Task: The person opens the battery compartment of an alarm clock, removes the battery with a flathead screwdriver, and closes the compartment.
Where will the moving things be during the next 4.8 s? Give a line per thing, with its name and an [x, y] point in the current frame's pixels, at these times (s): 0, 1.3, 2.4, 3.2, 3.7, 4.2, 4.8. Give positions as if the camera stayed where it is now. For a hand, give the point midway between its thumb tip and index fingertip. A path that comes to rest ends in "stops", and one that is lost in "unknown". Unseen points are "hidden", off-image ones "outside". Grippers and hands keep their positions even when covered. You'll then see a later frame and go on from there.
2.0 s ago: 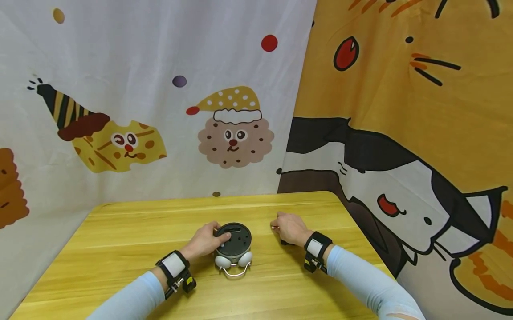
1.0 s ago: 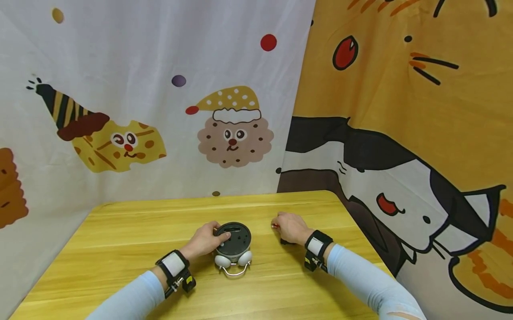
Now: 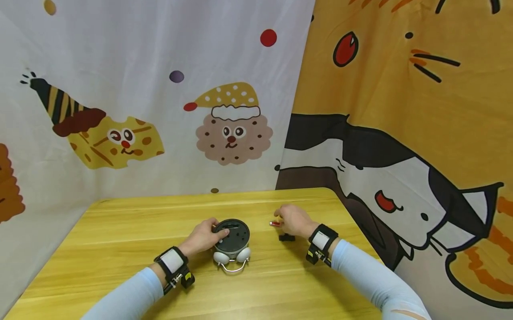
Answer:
black battery cover: [287, 237] [284, 238] [283, 238] [283, 239] [282, 238] [275, 232] [268, 226]
right hand: [281, 222] [284, 236] [286, 242] [289, 241] [287, 240] [280, 234] [272, 228]

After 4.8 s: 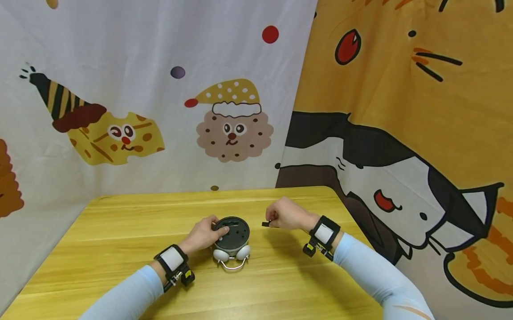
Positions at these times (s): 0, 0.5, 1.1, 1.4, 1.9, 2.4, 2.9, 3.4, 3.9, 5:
black battery cover: [268, 224] [261, 223] [252, 221] [248, 221] [242, 222] [237, 222] [233, 223] stops
right hand: [271, 226] [263, 224] [252, 221] [248, 221] [241, 221] [237, 221] [232, 222] stops

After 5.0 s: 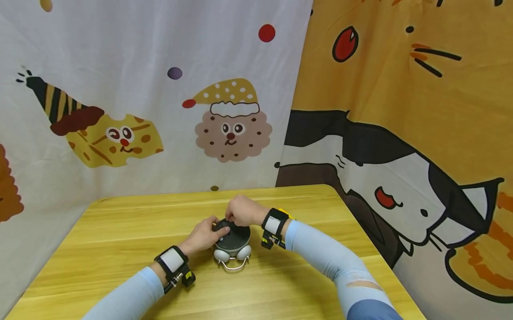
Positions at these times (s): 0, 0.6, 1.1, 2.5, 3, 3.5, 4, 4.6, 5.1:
left hand: [227, 229] [227, 229] [227, 230] [233, 233] [236, 254] [230, 251] stops
right hand: [230, 221] [230, 221] [232, 224] [244, 239] [245, 251] stops

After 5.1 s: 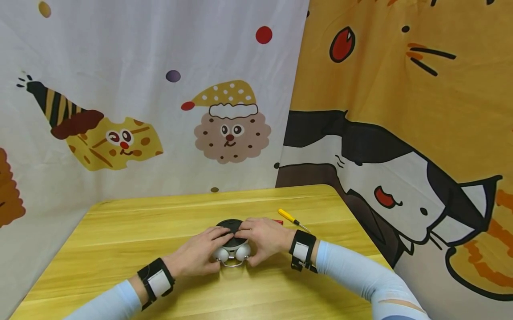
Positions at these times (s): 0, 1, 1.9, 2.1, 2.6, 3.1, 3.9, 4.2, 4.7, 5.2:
white twin-bell alarm clock: [232, 240] [232, 238] [230, 230] [231, 229] [231, 228] [231, 230] [230, 232] stops
left hand: [228, 249] [227, 239] [231, 232] [230, 230] [229, 229] [229, 227] [227, 227] stops
right hand: [243, 251] [242, 242] [244, 225] stops

